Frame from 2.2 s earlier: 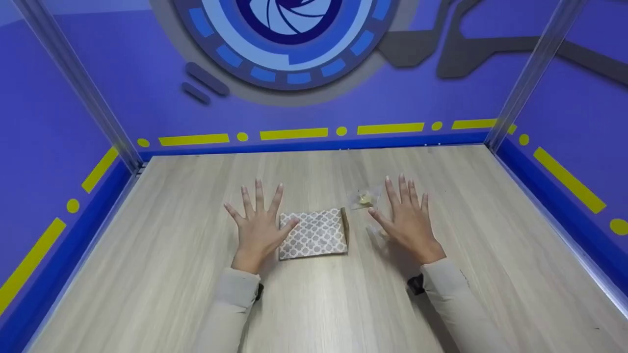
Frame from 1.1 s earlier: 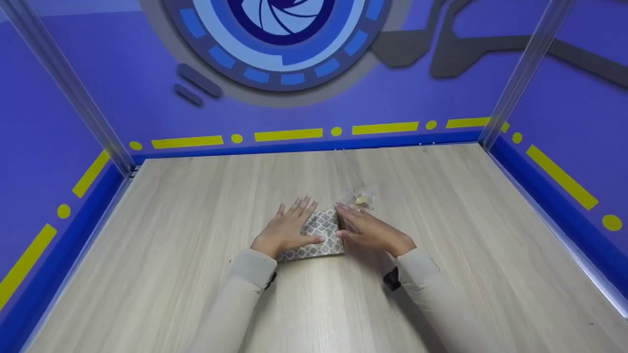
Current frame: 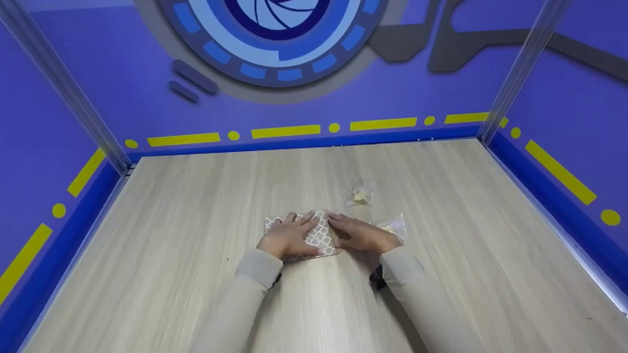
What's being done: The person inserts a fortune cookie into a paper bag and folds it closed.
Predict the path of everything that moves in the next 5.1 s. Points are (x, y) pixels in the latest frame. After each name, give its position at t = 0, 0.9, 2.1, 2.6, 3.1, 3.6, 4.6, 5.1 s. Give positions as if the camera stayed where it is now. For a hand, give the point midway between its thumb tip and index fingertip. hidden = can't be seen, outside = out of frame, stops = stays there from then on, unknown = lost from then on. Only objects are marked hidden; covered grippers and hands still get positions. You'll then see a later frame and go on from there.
right hand: (337, 235) (336, 234) (336, 233) (337, 233) (336, 232) (336, 233) (338, 231) (352, 218)

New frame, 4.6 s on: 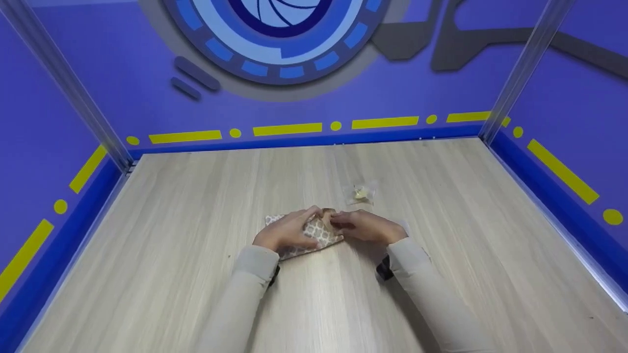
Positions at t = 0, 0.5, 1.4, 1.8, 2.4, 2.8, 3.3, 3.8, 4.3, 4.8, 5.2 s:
fortune cookie in clear wrapper: (391, 228) (391, 228) (391, 228) (391, 228) (390, 230) (387, 224) (384, 219) (375, 216) (367, 207) (353, 209) (345, 214)
right hand: (339, 229) (354, 216) (390, 217) (398, 226) (400, 232) (396, 225) (391, 216) (385, 207) (380, 199) (367, 202) (358, 207)

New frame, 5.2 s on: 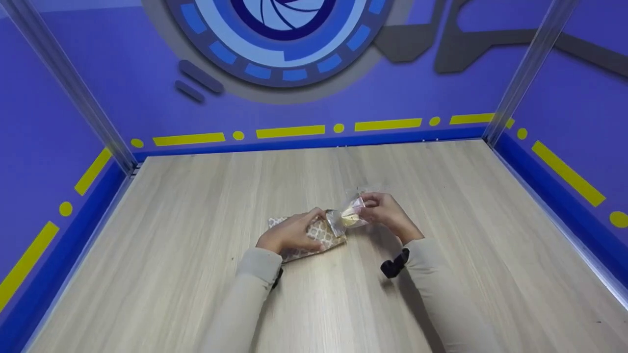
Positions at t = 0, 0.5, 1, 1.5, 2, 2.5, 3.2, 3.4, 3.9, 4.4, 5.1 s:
fortune cookie in clear wrapper: (348, 216) (342, 220) (336, 222) (335, 222) (333, 221) (330, 222) hidden hidden hidden hidden hidden
right hand: (362, 209) (354, 216) (348, 218) (345, 222) (341, 225) (339, 226) (333, 228) (332, 226) (338, 215) (335, 212) (331, 214)

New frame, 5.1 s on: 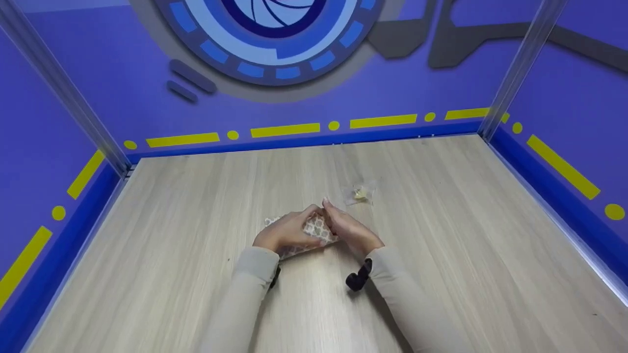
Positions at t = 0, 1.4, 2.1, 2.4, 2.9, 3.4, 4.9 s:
right hand: (327, 213) (354, 200) (379, 185) (382, 188) (380, 193) (378, 193) (375, 199)

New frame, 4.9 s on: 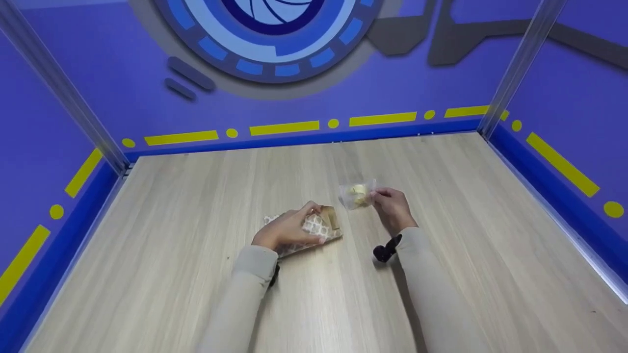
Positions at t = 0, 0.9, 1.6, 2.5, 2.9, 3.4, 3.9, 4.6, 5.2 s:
fortune cookie in clear wrapper: (358, 194) (358, 198) (353, 200) (347, 209) (345, 212) (340, 213) (334, 214) (328, 215) (326, 213)
right hand: (375, 197) (375, 199) (371, 204) (365, 209) (363, 211) (358, 212) (349, 215) (338, 219) (331, 221)

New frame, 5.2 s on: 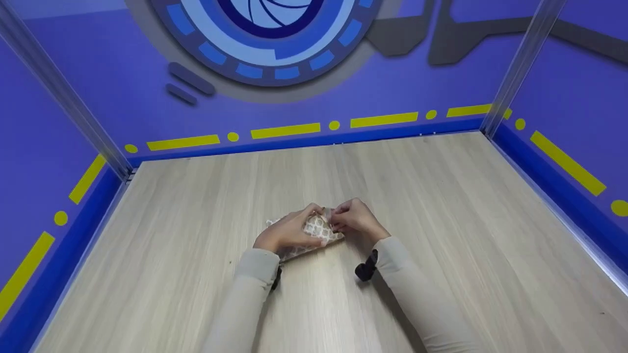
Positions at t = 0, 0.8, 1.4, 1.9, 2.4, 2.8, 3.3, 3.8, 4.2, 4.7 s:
left hand: (328, 231) (327, 232) (329, 232) (329, 232) (329, 231) (330, 233) (332, 232) (326, 221) (319, 217) (315, 217)
right hand: (334, 224) (334, 219) (339, 204) (338, 199) (331, 199) (330, 195) (332, 201) (334, 203) (339, 205) (349, 204)

